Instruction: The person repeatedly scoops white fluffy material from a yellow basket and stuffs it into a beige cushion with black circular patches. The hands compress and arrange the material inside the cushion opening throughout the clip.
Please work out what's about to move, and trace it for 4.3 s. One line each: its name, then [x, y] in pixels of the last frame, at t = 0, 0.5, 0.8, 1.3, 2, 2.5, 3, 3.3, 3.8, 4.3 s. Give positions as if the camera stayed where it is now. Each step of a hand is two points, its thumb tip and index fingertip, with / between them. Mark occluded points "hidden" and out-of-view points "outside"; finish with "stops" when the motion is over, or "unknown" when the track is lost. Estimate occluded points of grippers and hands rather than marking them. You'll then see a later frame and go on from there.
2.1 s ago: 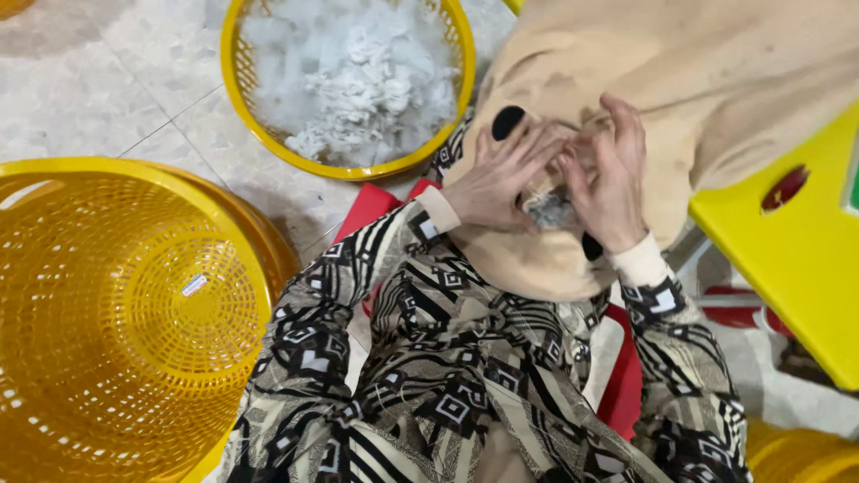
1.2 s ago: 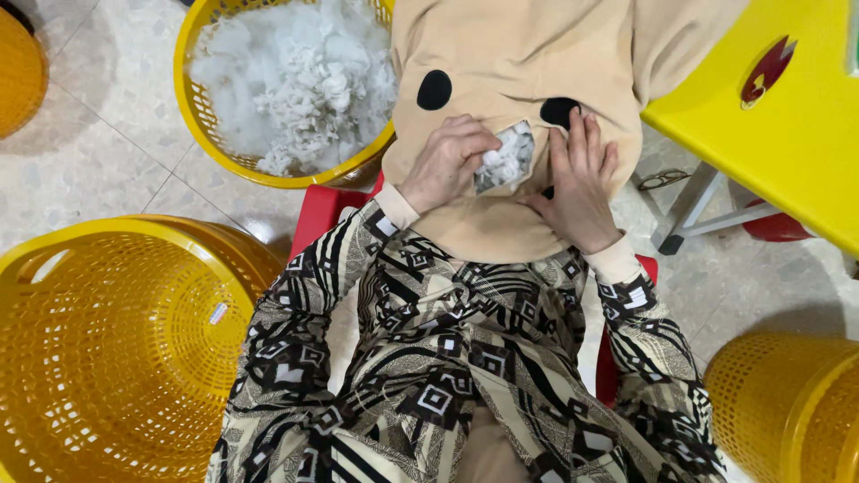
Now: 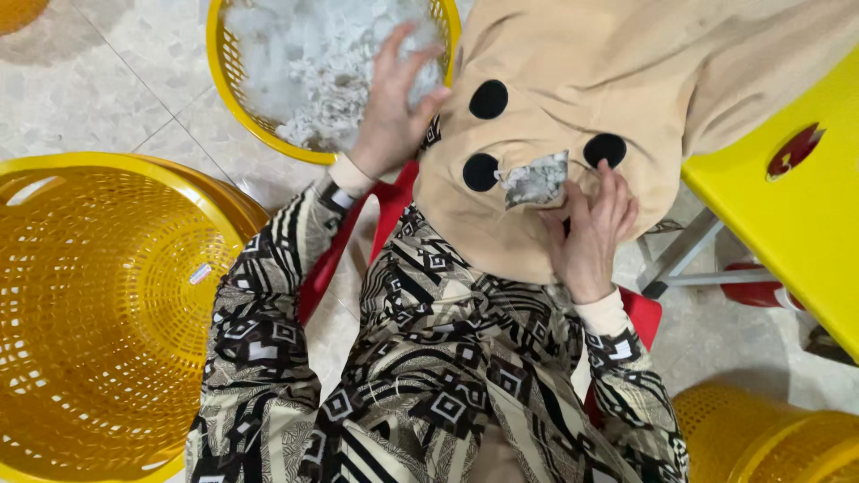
beige cushion with black patches: [570, 107] [571, 125] [571, 128] [572, 128] [567, 131] [572, 125] [577, 119] [579, 112] [570, 113] [567, 105]
white stuffing clump: hidden hidden hidden [539, 196] [553, 187] [445, 83] hidden hidden hidden hidden
white stuffing clump: hidden hidden hidden hidden hidden [541, 159] [549, 172] [550, 163] [546, 178] [535, 181]
left hand: [437, 99]/[432, 57] [514, 217]/[526, 201] [536, 201]/[549, 174] [519, 206]/[535, 192] [548, 186]/[557, 169] [429, 66]/[435, 51] unknown
right hand: [546, 219]/[573, 177] [539, 227]/[592, 178] [534, 233]/[595, 180] [534, 235]/[593, 181] [540, 206]/[572, 162] [539, 210]/[565, 160] [567, 218]/[581, 164] [541, 198]/[574, 144] [549, 185]/[553, 165] [550, 182]/[548, 167]

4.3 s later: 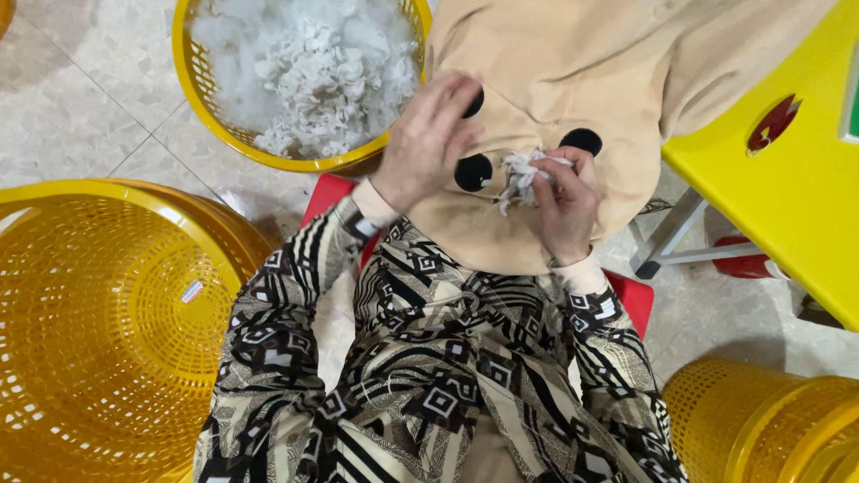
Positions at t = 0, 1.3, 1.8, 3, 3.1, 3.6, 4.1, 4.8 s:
beige cushion with black patches: [550, 101] [503, 40] [503, 40] [548, 104] [547, 104] [546, 105] [532, 79] [551, 96]
white stuffing clump: hidden hidden [501, 160] [528, 174] [521, 168] [386, 55] hidden hidden
left hand: [478, 137]/[471, 75] [291, 62]/[260, 60] [466, 131]/[472, 109] [511, 181]/[532, 149] [510, 159]/[532, 141] [373, 42]/[378, 25] [347, 62]/[312, 6] [481, 203]/[498, 103]
right hand: [539, 177]/[536, 163] [363, 46]/outside [536, 159]/[534, 130] [504, 198]/[556, 131] [502, 197]/[552, 132] [517, 206]/[552, 146] [521, 198]/[522, 167] [517, 157]/[506, 141]

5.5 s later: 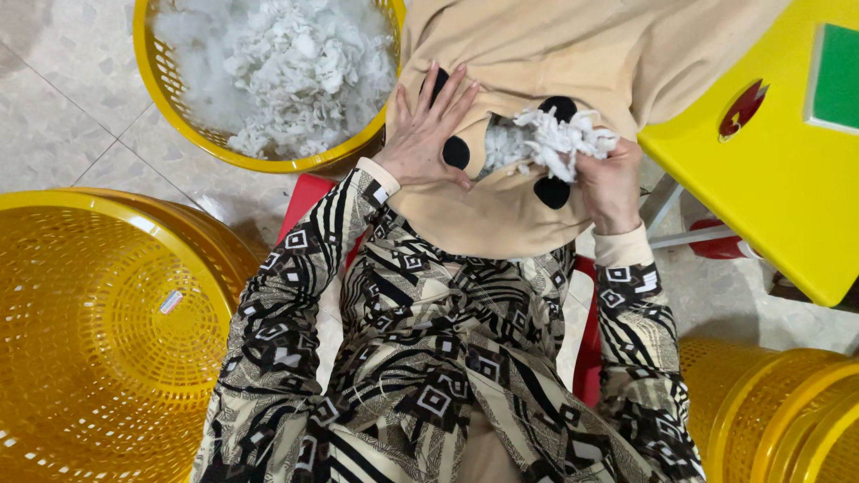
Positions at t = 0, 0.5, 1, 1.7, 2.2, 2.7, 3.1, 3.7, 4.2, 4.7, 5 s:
beige cushion with black patches: [530, 87] [551, 56] [543, 69] [542, 95] [546, 91] [555, 82] [568, 43] [566, 115] [546, 124] [555, 125] [567, 124]
white stuffing clump: [564, 140] [356, 22] hidden hidden hidden hidden hidden hidden hidden hidden hidden
white stuffing clump: hidden hidden hidden [488, 135] [549, 135] [573, 62] outside hidden hidden hidden hidden
left hand: [466, 194]/[476, 83] [479, 193]/[474, 101] [484, 183]/[485, 91] [467, 129]/[475, 93] [470, 126]/[473, 95] [477, 130]/[478, 97] [482, 126]/[486, 96] [491, 138]/[491, 106] [499, 179]/[515, 159] [512, 186]/[531, 174] [513, 173]/[540, 165]
right hand: [568, 147]/[567, 130] [368, 38]/[358, 4] [478, 95]/[468, 69] [488, 145]/[482, 115] [562, 137]/[556, 116] [577, 56]/[581, 20] [344, 16]/outside [534, 146]/[547, 139] [554, 217]/[558, 203] [539, 221]/[590, 166] [541, 224]/[588, 168]

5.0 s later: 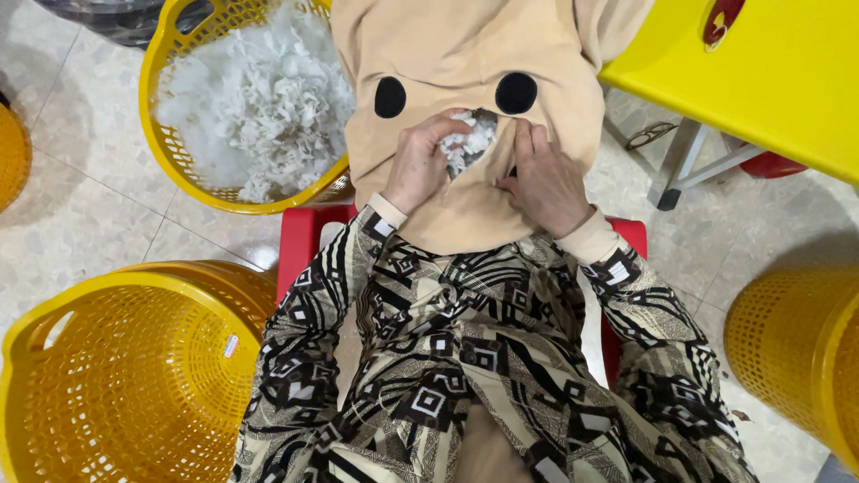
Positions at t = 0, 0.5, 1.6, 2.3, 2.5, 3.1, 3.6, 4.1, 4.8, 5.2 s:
beige cushion with black patches: [481, 78] [481, 76] [452, 66] [453, 69] [435, 67] [444, 61] [441, 48] [428, 15] [445, 70] [453, 69]
white stuffing clump: [466, 138] [440, 131] hidden hidden hidden hidden hidden hidden hidden hidden
white stuffing clump: hidden hidden hidden [436, 140] [432, 133] [447, 124] [437, 44] hidden hidden hidden
left hand: [445, 144]/[466, 128] [434, 117]/[440, 104] [333, 107]/[282, 49] [384, 131]/[349, 82] [427, 162]/[389, 92] [422, 129]/[418, 127] [411, 152]/[414, 142] [412, 152]/[417, 121] [399, 148]/[406, 112] [403, 146]/[394, 98]
right hand: [497, 186]/[523, 115] [497, 186]/[525, 116] [462, 156]/[450, 130] [451, 145]/[431, 114] [446, 139]/[430, 105] [471, 124]/[447, 106] [454, 50]/[422, 17] [225, 72]/outside [429, 176]/[424, 141] [418, 147]/[419, 117]

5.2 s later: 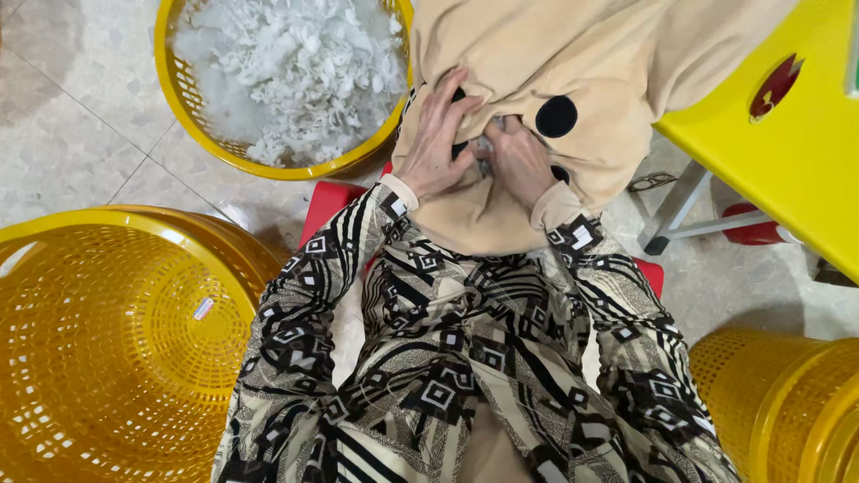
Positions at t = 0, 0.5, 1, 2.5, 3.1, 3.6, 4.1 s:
beige cushion with black patches: [540, 87] [540, 84] [539, 77] [524, 100] [537, 110] [538, 103] [541, 103]
white stuffing clump: hidden [523, 162] [537, 118] hidden hidden hidden hidden
white stuffing clump: hidden hidden hidden hidden [524, 172] [398, 57] hidden
left hand: [469, 148]/[477, 101] [472, 160]/[482, 96] [480, 162]/[487, 99] [493, 173]/[506, 153] [507, 163]/[520, 159] [372, 54]/[377, 39] [330, 42]/outside
right hand: [480, 153]/[489, 125] [533, 153]/[528, 142] [547, 114]/[539, 101] [542, 213]/[548, 201] [539, 233]/[563, 211] [539, 234]/[562, 213] [572, 207]/[599, 191]

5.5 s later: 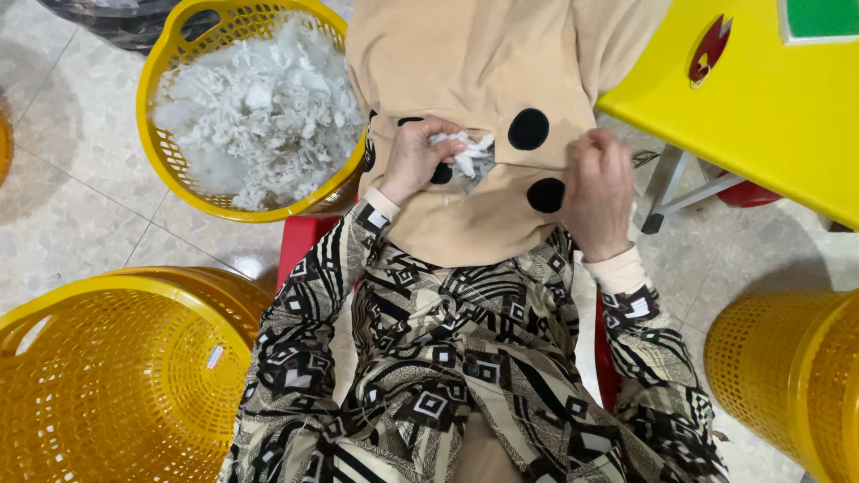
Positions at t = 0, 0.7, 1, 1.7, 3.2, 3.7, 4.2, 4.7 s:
beige cushion with black patches: [486, 97] [481, 99] [481, 95] [486, 106] [473, 73] [498, 145] [507, 141] [487, 112]
white stuffing clump: [464, 149] [264, 72] hidden hidden hidden hidden hidden hidden
left hand: [461, 143]/[460, 130] [267, 80]/[256, 68] [235, 100]/[209, 72] [482, 183]/[500, 160] [287, 113]/[227, 62] [322, 155]/[281, 107] [311, 138]/[263, 80] [388, 154]/[380, 123]
right hand: [567, 163]/[573, 147] [487, 184]/[502, 129] [491, 193]/[488, 142] [496, 220]/[536, 134] [477, 221]/[464, 143] [456, 300]/[456, 226] [449, 281]/[445, 213] [460, 189]/[453, 165]

